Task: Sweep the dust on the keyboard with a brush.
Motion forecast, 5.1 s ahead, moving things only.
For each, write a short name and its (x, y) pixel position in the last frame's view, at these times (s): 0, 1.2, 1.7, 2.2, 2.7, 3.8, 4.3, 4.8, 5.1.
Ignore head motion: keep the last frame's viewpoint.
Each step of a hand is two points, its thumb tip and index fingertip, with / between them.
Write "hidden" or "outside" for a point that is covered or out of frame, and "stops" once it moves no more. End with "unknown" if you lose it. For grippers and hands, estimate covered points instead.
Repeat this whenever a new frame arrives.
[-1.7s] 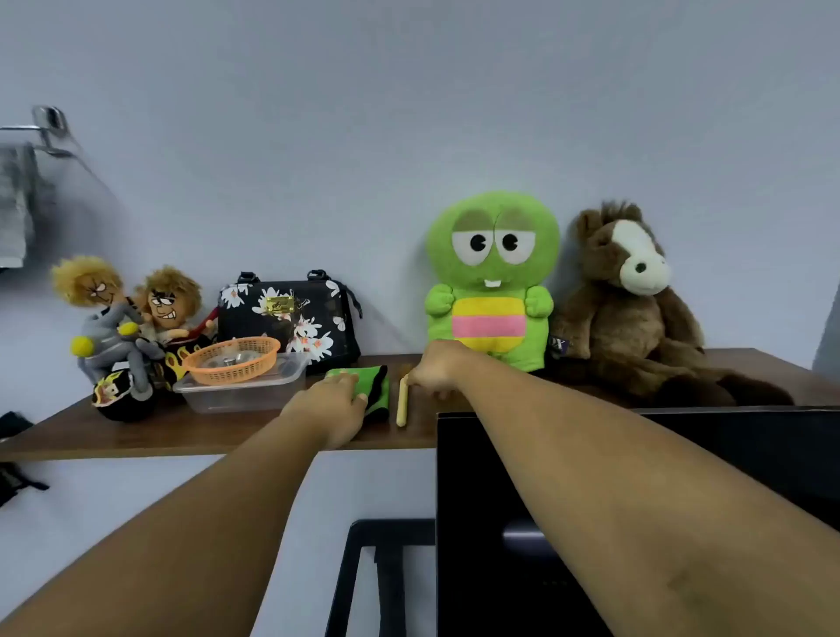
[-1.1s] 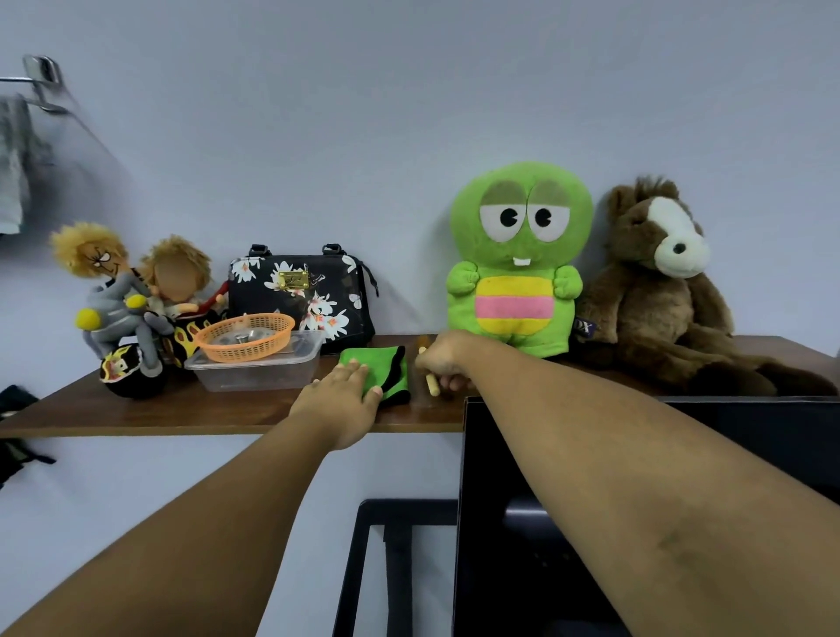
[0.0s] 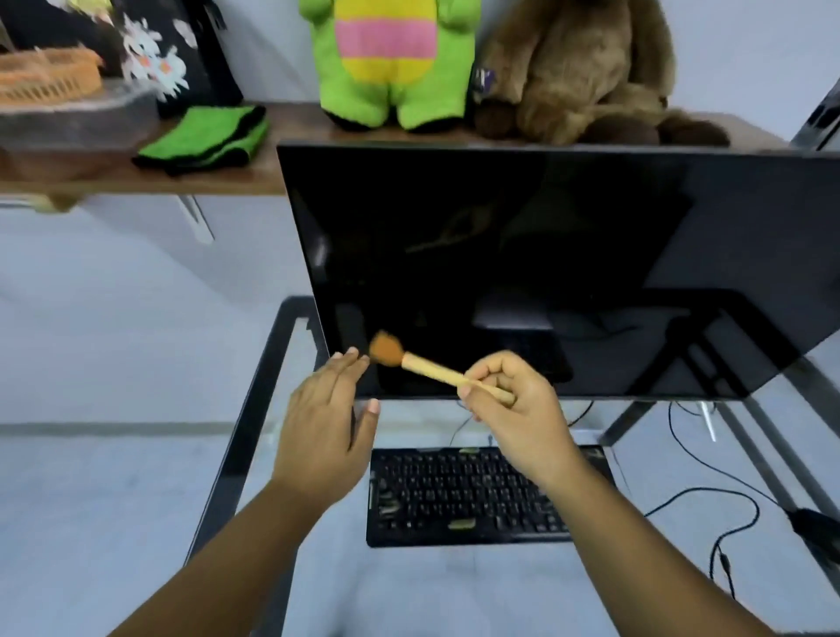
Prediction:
wooden-handled brush: (440, 372) (394, 474) (423, 469) (472, 468) (533, 468) (558, 464) (565, 473) (609, 473) (619, 482)
left hand: (373, 399)/(367, 358) (389, 541)/(354, 472) (392, 546)/(353, 466) (397, 542)/(354, 453) (450, 535)/(412, 441) (508, 534)/(469, 453) (518, 532)/(474, 457) (544, 535)/(501, 458) (547, 537)/(503, 462)
right hand: (464, 388)/(470, 389) (403, 473)/(402, 468) (435, 473)/(430, 466) (482, 473)/(476, 466) (543, 472)/(538, 466) (571, 470)/(565, 462) (579, 477)/(572, 469) (617, 480)/(611, 474) (631, 489)/(623, 482)

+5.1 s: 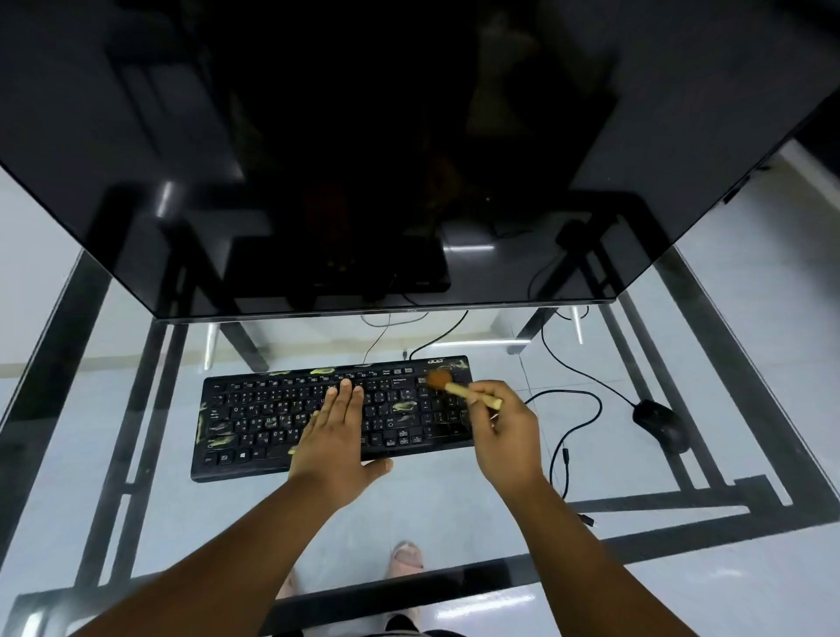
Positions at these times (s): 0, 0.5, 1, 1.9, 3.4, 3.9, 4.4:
wooden-handled brush: (463, 391) (468, 375) (466, 373) (346, 384) (275, 410) (257, 420) (309, 414)
left hand: (393, 451)/(353, 379) (393, 449)/(354, 380) (388, 451)/(351, 382) (285, 453)/(231, 385) (216, 495)/(171, 410) (219, 492)/(168, 407) (245, 475)/(205, 399)
right hand: (476, 397)/(470, 391) (476, 386)/(470, 375) (470, 383)/(468, 373) (359, 380)/(360, 385) (279, 411)/(278, 408) (266, 420)/(265, 418) (312, 415)/(310, 412)

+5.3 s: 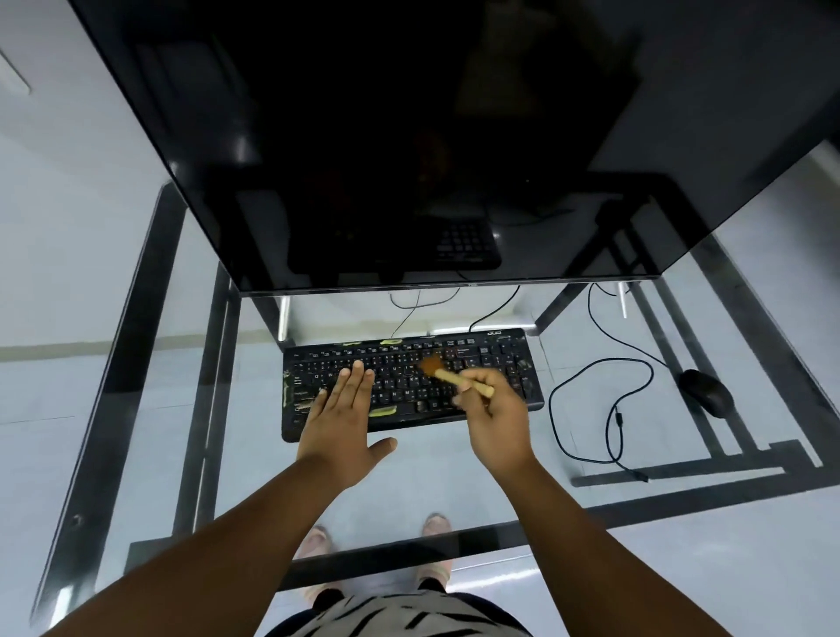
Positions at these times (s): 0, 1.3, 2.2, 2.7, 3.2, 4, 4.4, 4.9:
wooden-handled brush: (457, 380) (542, 361) (315, 385) (335, 388) (344, 401) (405, 399) (471, 382) (512, 386)
left hand: (396, 429)/(364, 363) (436, 434)/(407, 362) (309, 461)/(249, 388) (303, 463)/(247, 390) (304, 460)/(246, 388) (345, 448)/(306, 379) (358, 436)/(317, 376) (406, 432)/(369, 373)
right hand: (466, 384)/(463, 376) (550, 369)/(545, 363) (321, 382)/(324, 385) (336, 389)/(340, 394) (349, 402)/(351, 405) (410, 400)/(410, 403) (469, 388)/(472, 385) (514, 390)/(515, 389)

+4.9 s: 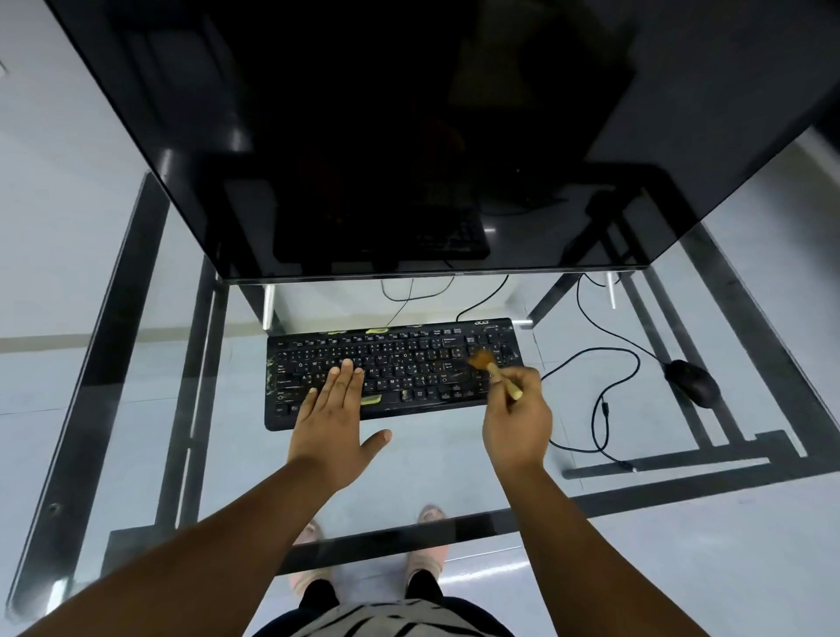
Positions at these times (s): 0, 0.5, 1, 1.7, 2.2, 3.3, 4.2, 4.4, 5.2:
wooden-handled brush: (496, 374) (518, 377) (549, 389) (462, 375) (333, 394) (342, 432) (464, 413) (531, 403) (529, 383)
left hand: (390, 420)/(354, 362) (431, 418)/(396, 358) (447, 425)/(411, 365) (384, 428)/(334, 367) (302, 449)/(243, 383) (312, 445)/(257, 374) (401, 427)/(357, 355) (422, 425)/(380, 353) (442, 417)/(403, 349)
right hand: (498, 378)/(499, 377) (517, 380)/(516, 378) (542, 389)/(541, 386) (457, 384)/(456, 375) (353, 400)/(351, 392) (371, 436)/(365, 430) (478, 422)/(465, 415) (535, 416)/(525, 409) (521, 393)/(515, 385)

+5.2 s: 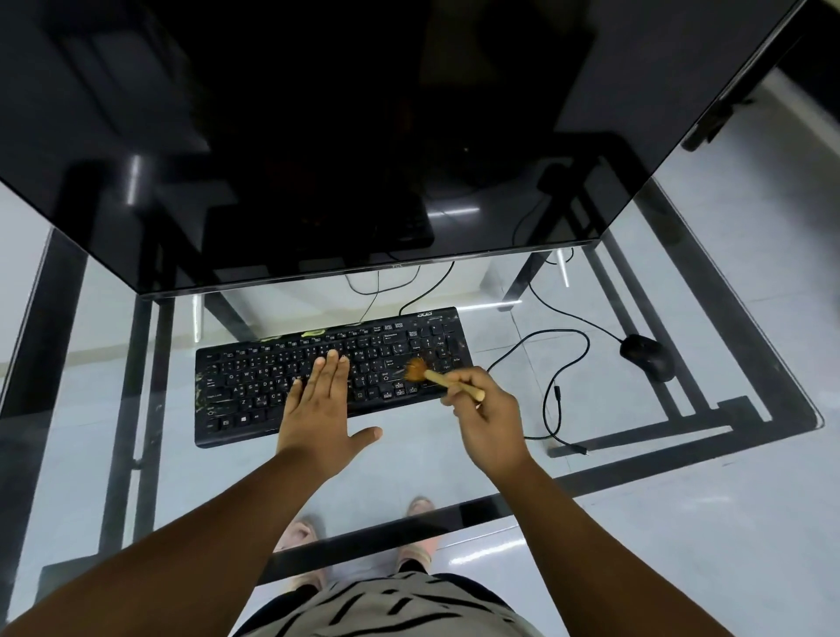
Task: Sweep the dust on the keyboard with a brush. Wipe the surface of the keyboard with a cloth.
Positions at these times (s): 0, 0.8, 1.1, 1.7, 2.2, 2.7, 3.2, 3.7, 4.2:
wooden-handled brush: (444, 381) (348, 423) (322, 455) (298, 456) stops
left hand: (382, 418)/(337, 351) (254, 413)/(227, 377) (238, 416)/(213, 380) (172, 360)/(144, 318) outside outside outside outside outside
right hand: (456, 387)/(448, 379) (378, 431)/(364, 419) (356, 449)/(340, 443) (288, 359)/(282, 338) outside outside outside outside unknown

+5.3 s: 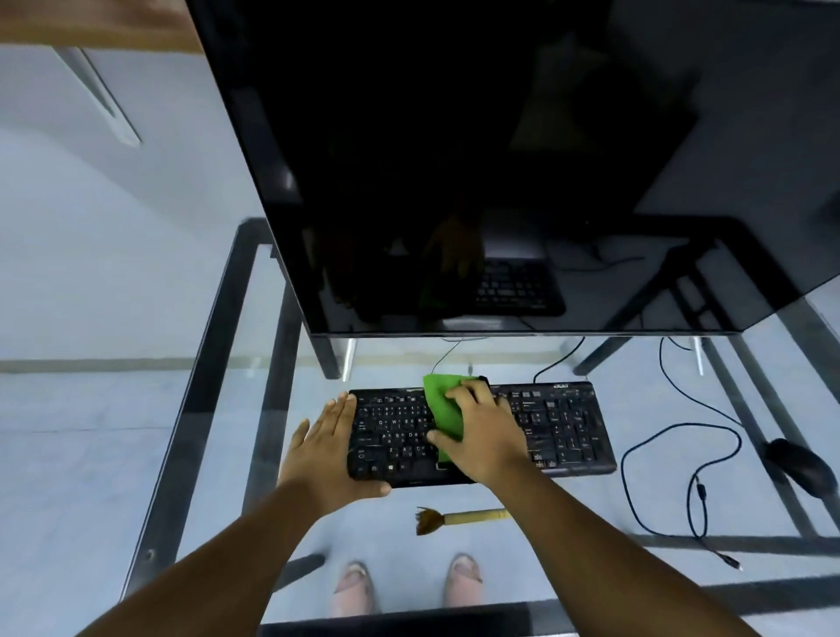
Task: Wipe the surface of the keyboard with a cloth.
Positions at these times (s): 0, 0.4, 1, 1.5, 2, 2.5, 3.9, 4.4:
green cloth with black trim: (449, 410) (422, 390) (417, 398) (391, 395) (374, 406) (368, 421) (362, 473) (400, 410)
left hand: (391, 480)/(346, 389) (392, 486)/(345, 388) (392, 485)/(342, 388) (376, 480)/(338, 398) (368, 490)/(327, 395) (342, 488)/(349, 385) (335, 484)/(348, 385) (354, 496)/(345, 390)
right hand: (433, 427)/(447, 391) (432, 413)/(417, 376) (426, 419)/(414, 385) (406, 417)/(386, 383) (399, 430)/(362, 404) (393, 450)/(355, 418) (389, 495)/(346, 489) (414, 439)/(394, 398)

